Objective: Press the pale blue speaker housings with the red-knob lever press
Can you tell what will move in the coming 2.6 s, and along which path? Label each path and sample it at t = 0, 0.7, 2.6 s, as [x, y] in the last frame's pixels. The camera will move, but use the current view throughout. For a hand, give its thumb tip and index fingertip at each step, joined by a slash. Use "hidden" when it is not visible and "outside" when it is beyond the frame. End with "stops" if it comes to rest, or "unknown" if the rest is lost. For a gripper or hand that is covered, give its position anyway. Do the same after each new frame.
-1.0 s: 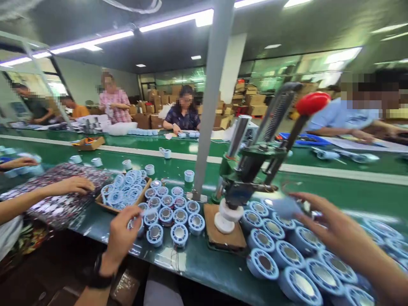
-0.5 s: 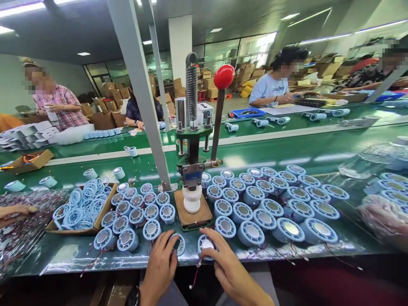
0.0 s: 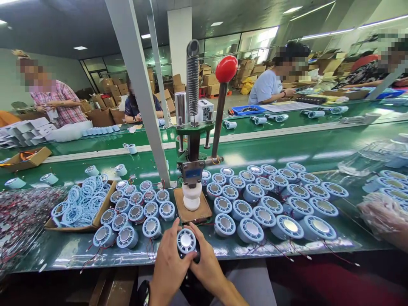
pale blue speaker housing: [186, 243] [185, 242] [192, 197]
left hand: [185, 252]/[176, 220] [186, 250]/[178, 222] [197, 202]/[178, 181]

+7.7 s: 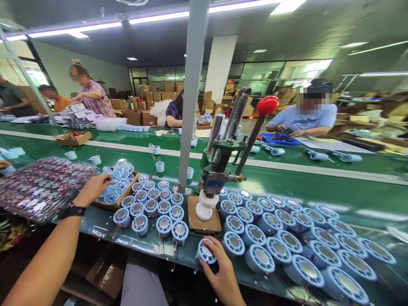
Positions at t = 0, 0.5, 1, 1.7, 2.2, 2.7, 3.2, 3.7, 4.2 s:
pale blue speaker housing: [207, 252] [226, 263] [228, 267] [204, 253] [205, 255] [203, 255] [191, 215] [196, 203] [206, 207]
pale blue slotted ring: [107, 177] [202, 251] [203, 253] [205, 250] [205, 252] [204, 252] [191, 213] [196, 202] hidden
left hand: [115, 179]/[115, 184] [191, 259]/[202, 261] [202, 260]/[205, 246] [195, 264]/[210, 234] [193, 261]/[215, 233] [203, 264]/[203, 237] [193, 229]/[194, 207] [202, 211]/[201, 195] [214, 218]/[211, 200]
right hand: [205, 257]/[202, 243] [225, 271]/[219, 254] [228, 276]/[222, 258] [204, 264]/[207, 236] [203, 265]/[212, 236] [212, 272]/[203, 238] [272, 110]/[277, 86] [263, 88]/[247, 100] [271, 85]/[251, 95]

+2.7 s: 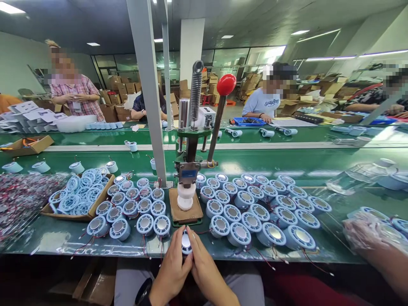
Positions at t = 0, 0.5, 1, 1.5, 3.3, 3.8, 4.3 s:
pale blue speaker housing: [186, 244] [169, 209] [174, 196] [184, 197] [173, 231] [160, 227] [160, 227]
pale blue slotted ring: [186, 241] [169, 207] [174, 194] hidden [173, 230] [160, 225] [160, 225]
left hand: [187, 253]/[185, 227] [173, 223]/[172, 200] [180, 203]/[178, 187] [192, 207]/[189, 190] [177, 243]/[178, 222] [131, 222]/[137, 205] [65, 205]/[67, 206]
right hand: [196, 258]/[185, 228] [228, 90]/[230, 63] [218, 67]/[206, 82] [225, 64]/[209, 76] unknown

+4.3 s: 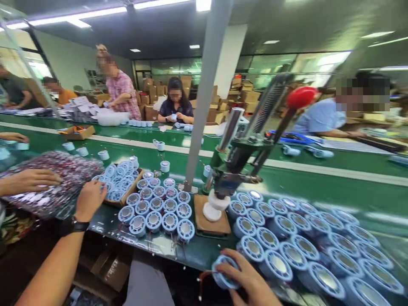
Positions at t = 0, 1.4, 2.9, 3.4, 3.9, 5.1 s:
red-knob press lever: [302, 98] [302, 98] hidden [285, 101] hidden [299, 96]
pale blue speaker housing: [226, 272] [212, 256] [201, 208] [216, 204] [215, 205] [188, 230]
pale blue slotted ring: [100, 183] [212, 254] [202, 206] hidden hidden [189, 227]
left hand: [107, 187]/[108, 189] [210, 263]/[209, 231] [213, 220]/[207, 202] [225, 219]/[217, 197] [219, 219]/[210, 190] [172, 239]/[181, 225]
right hand: [237, 290]/[213, 269] [217, 268]/[220, 243] unknown

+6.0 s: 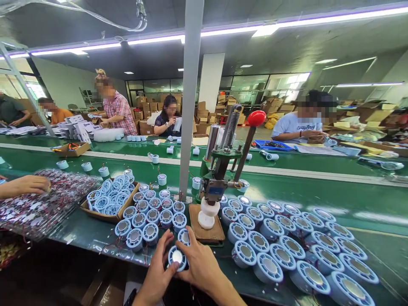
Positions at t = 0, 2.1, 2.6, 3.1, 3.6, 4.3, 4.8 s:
pale blue speaker housing: [177, 259] hidden hidden [179, 245] [165, 262] [164, 239] [164, 239]
pale blue slotted ring: [177, 257] hidden hidden [179, 243] [165, 260] [164, 236] [164, 236]
pale blue speaker housing: hidden [258, 184] [257, 195] [256, 213] [174, 233] [197, 247] [216, 259]
right hand: [178, 277]/[177, 248] [254, 179]/[257, 175] unknown

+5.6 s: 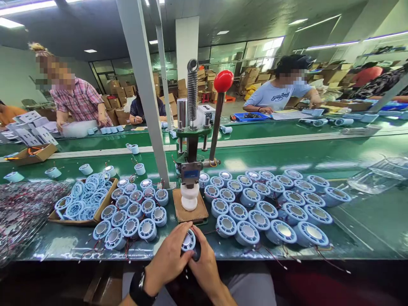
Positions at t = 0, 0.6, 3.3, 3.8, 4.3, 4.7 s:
pale blue speaker housing: hidden hidden hidden hidden [219, 155] [204, 252]
left hand: [185, 250]/[193, 225] [185, 251]/[183, 227] unknown
right hand: [193, 251]/[191, 227] [194, 255]/[185, 232] [371, 216]/[389, 217] [261, 157]/[264, 156] [211, 148]/[214, 148] [224, 276]/[195, 265]

